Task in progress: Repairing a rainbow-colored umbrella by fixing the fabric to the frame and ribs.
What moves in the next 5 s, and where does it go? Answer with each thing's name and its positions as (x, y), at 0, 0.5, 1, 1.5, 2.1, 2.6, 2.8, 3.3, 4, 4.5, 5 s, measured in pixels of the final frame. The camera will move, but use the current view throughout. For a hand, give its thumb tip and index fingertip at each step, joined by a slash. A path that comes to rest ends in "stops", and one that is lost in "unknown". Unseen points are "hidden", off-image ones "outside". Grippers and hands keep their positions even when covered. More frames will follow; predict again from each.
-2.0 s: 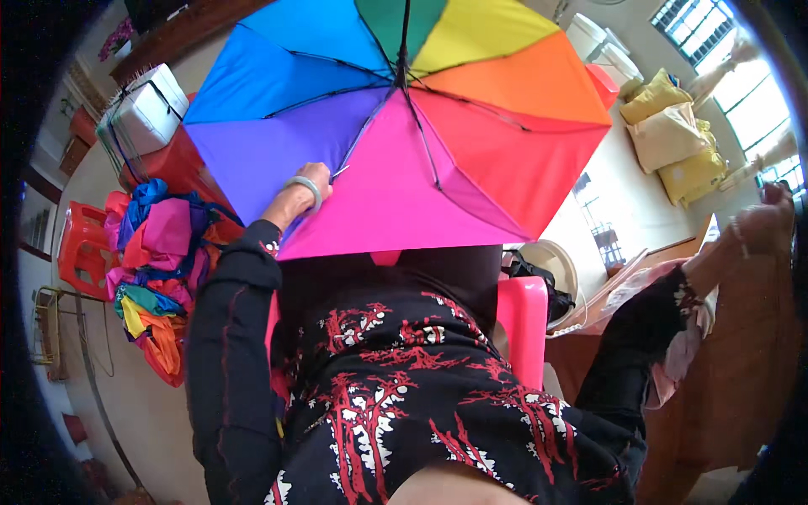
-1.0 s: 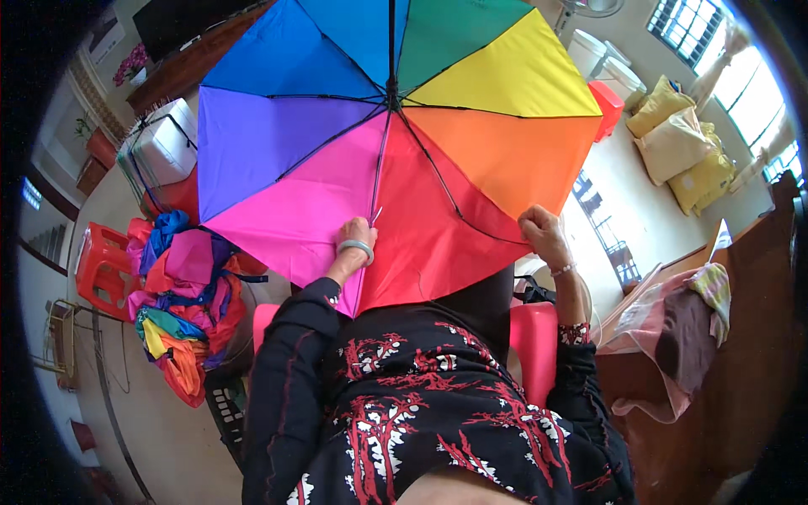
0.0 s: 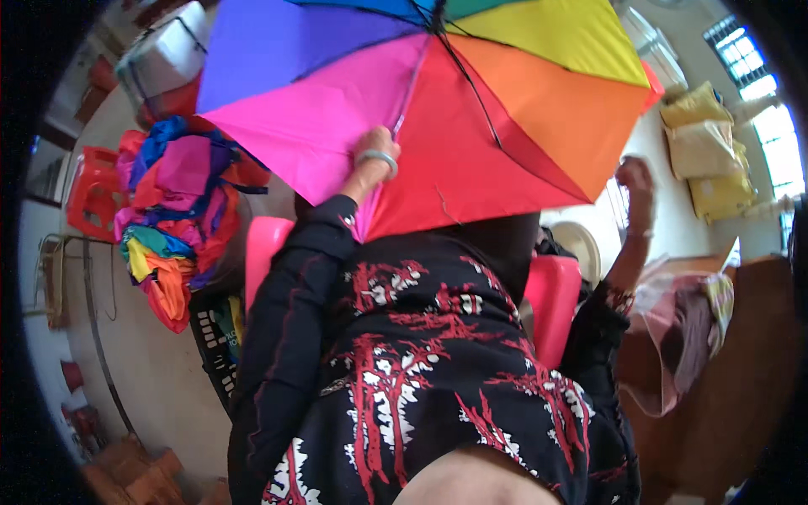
rainbow umbrella: (429, 69) (424, 96) (418, 104) (419, 107) (422, 101) (420, 104) (421, 105) (421, 105) (421, 104) (416, 104) (423, 101)
small thread snips: (396, 128) (395, 130) (387, 131) (380, 128) (376, 127) (376, 125) (378, 126) (376, 128) (377, 128) (369, 127) (368, 127)
sewing needle with thread: (621, 167) (554, 147) (483, 134) (417, 128) (415, 119) (404, 131) (403, 134) (402, 134) (410, 132) (411, 139) (409, 133)
left hand: (388, 146)/(382, 145) (384, 146)/(379, 142) (392, 144)/(388, 144) (390, 137)/(394, 144) (389, 135)/(391, 141) (392, 135)/(394, 142) (394, 136)/(395, 142) (395, 135)/(397, 141) (391, 132)/(398, 142) (384, 130)/(389, 140) (384, 131)/(385, 138)
right hand: (629, 168)/(622, 161) (733, 123)/(738, 116) (611, 42)/(605, 33) (422, 128)/(423, 127) (417, 130)/(417, 129) (408, 142)/(409, 139) (405, 145)/(408, 142) (405, 140)/(405, 138) (415, 135)/(412, 134) (416, 136)/(412, 139) (412, 136)/(407, 140)

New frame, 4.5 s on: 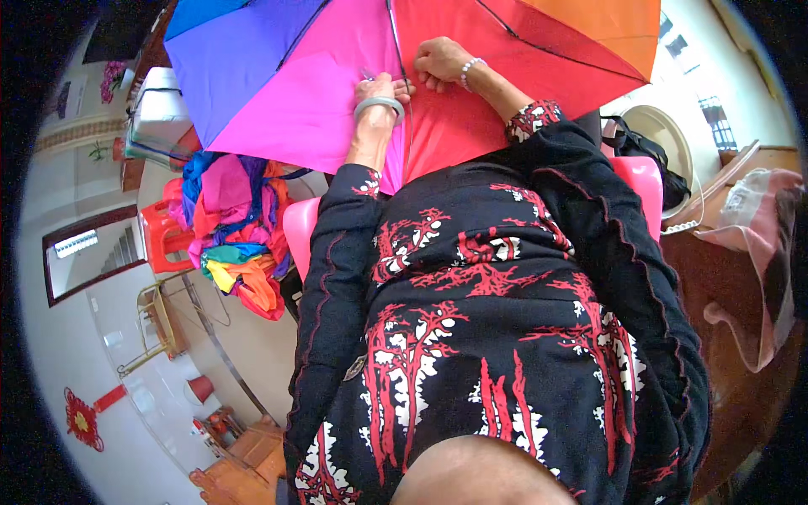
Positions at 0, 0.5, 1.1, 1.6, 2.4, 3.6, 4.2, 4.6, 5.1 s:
small thread snips: (367, 76) (364, 77) (373, 71) (373, 71) (381, 70) (394, 59) (400, 56) (376, 52) (401, 56)
sewing needle with thread: (414, 68) (408, 63) (400, 64) (409, 68) (406, 60) (387, 28) (391, 13) (400, 6) outside
left hand: (383, 71)/(395, 78) (382, 72)/(388, 78) (395, 70)/(397, 76) (391, 71)/(398, 76) (389, 71)/(398, 77) (425, 79)/(415, 76) (426, 80)/(416, 75) (381, 54)/(385, 59) (432, 63)/(431, 57)
right hand: (418, 63)/(416, 67) (413, 65)/(411, 70) (408, 68)/(404, 66) (417, 67)/(415, 65) (411, 55)/(411, 59) (398, 30)/(399, 35) (400, 19)/(401, 21) (406, 10)/(407, 13) outside

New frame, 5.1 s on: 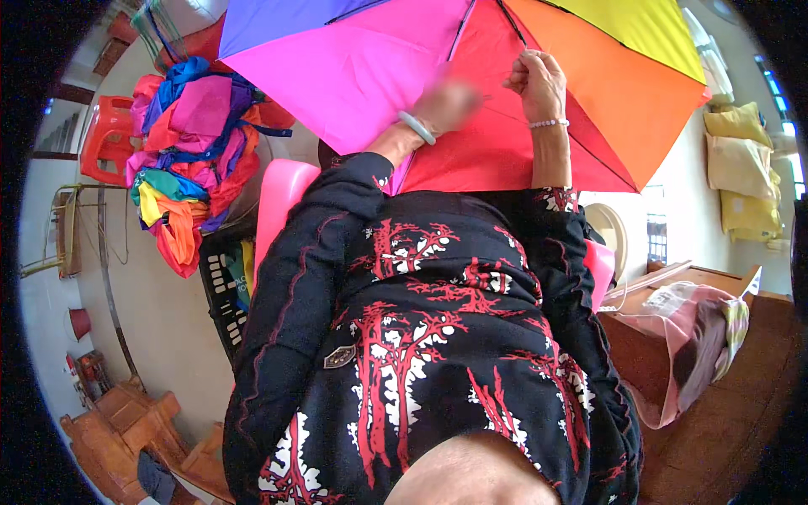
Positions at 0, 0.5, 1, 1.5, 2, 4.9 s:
small thread snips: (447, 78) (468, 96) (489, 117) (472, 107) hidden (444, 80)
sewing needle with thread: (523, 53) (531, 57) (532, 56) (531, 56) (604, 23) hidden
left hand: (475, 101)/(476, 94) (472, 116)/(468, 108) (476, 118)/(474, 111) (476, 108)/(466, 110) (462, 75)/(452, 87) (445, 95)/(429, 91)
right hand: (527, 55)/(524, 55) (537, 54)/(534, 56) (538, 57)/(535, 58) (535, 59)/(531, 59) (609, 22)/(606, 19) unknown

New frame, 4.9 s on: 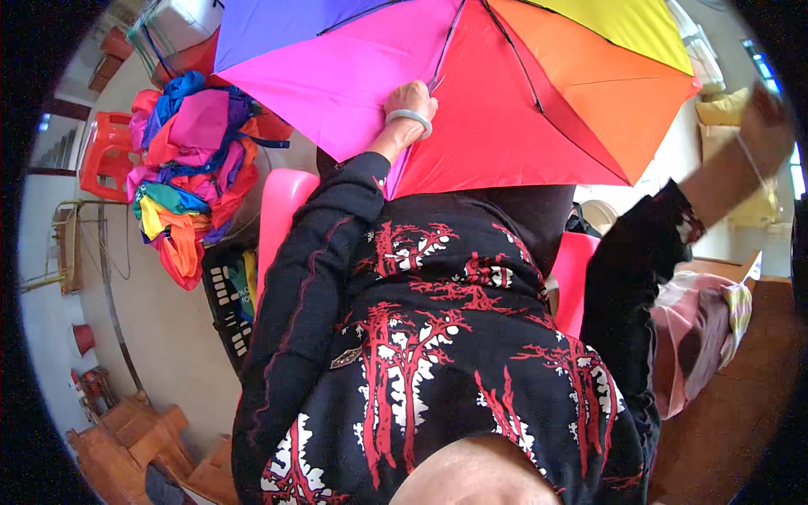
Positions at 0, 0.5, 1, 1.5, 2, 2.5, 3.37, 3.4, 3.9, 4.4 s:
small thread snips: (436, 85) (425, 84) (407, 82) (405, 80) (404, 82) (407, 81) (391, 84) (390, 84) (396, 82) (389, 83)
sewing needle with thread: hidden (493, 57) (454, 87) (445, 77) (434, 86) (434, 85) (437, 99) stops
left hand: (437, 99)/(422, 96) (421, 93)/(416, 95) (419, 91)/(423, 97) (417, 91)/(420, 97) (419, 91)/(420, 97) (424, 91)/(427, 96) (408, 84)/(411, 93) (408, 85)/(410, 93) (415, 89)/(412, 93) (408, 88)/(410, 94)

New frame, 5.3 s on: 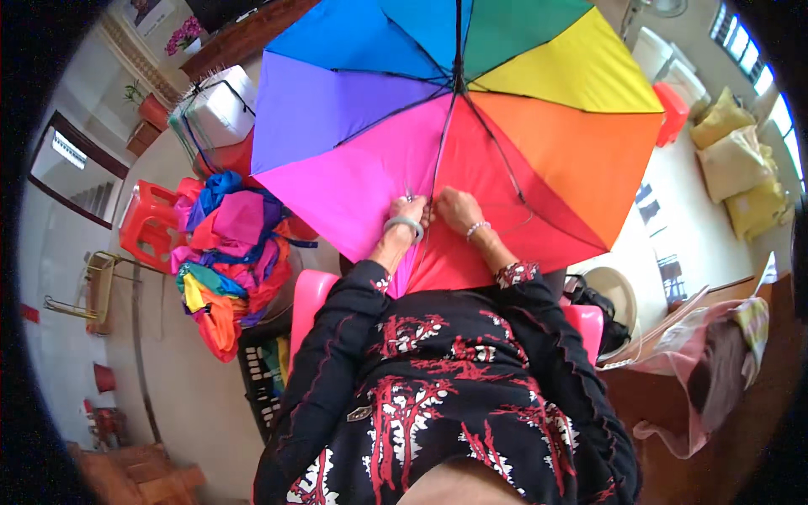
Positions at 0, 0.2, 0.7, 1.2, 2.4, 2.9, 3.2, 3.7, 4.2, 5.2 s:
rainbow umbrella: (454, 107) (454, 103) (460, 105) (458, 128) (451, 158) (446, 170) stops
small thread snips: (409, 194) (408, 196) (407, 193) (403, 192) (438, 197) (449, 202) (448, 202) (439, 201) (449, 202) (452, 217)
sewing needle with thread: (434, 199) (440, 204) (434, 204) (431, 202) (454, 193) (460, 192) (456, 190) stops
left hand: (424, 196)/(426, 202) (424, 197)/(426, 202) (422, 196)/(424, 201) (421, 196)/(422, 201) (433, 196)/(431, 196) (439, 206)/(437, 204) (442, 206)/(441, 207) (436, 209)/(433, 207) (444, 213)/(444, 208) (449, 221)/(445, 220)
right hand: (443, 199)/(446, 199) (443, 200)/(446, 201) (440, 203)/(445, 205) (438, 202)/(436, 210) (457, 194)/(455, 195) (458, 189)/(458, 191) (459, 189)/(459, 188) (455, 192)/(455, 190) stops

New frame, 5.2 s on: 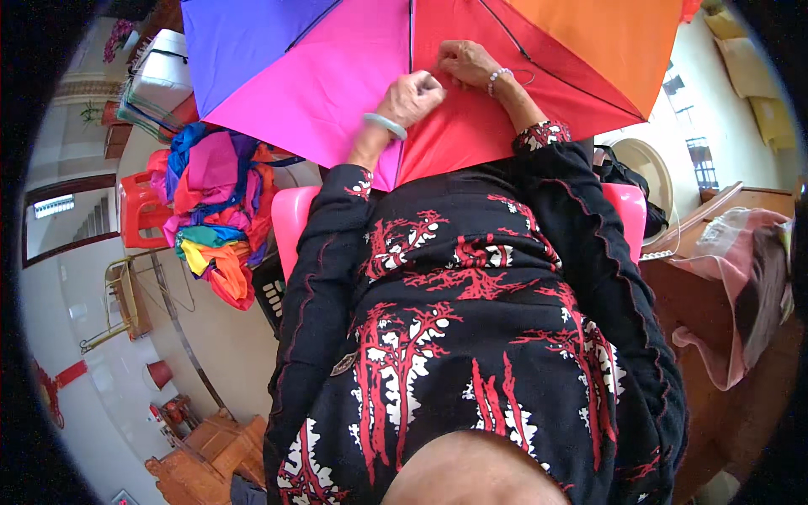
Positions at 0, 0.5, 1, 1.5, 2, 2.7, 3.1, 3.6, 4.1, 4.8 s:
small thread snips: (444, 89) (447, 97) (462, 92) (458, 89) (473, 98) (471, 118) (470, 103) (457, 87) (462, 96) (455, 80)
sewing needle with thread: (441, 61) (442, 40) outside outside outside (540, 4) (628, 17) (692, 45) (679, 44) (720, 68)
left hand: (441, 93)/(436, 94) (455, 102)/(439, 101) (462, 99)/(448, 99) (461, 99)/(448, 99) (473, 108)/(467, 104) (474, 122)/(478, 113) (469, 110)/(469, 102) (456, 93)/(454, 79) (462, 102)/(465, 92) (453, 93)/(451, 85)
right hand: (441, 62)/(442, 61) (443, 40)/(448, 42) outside outside outside outside (636, 8)/(625, 6) (713, 34)/(711, 37) (704, 30)/(710, 46) unknown

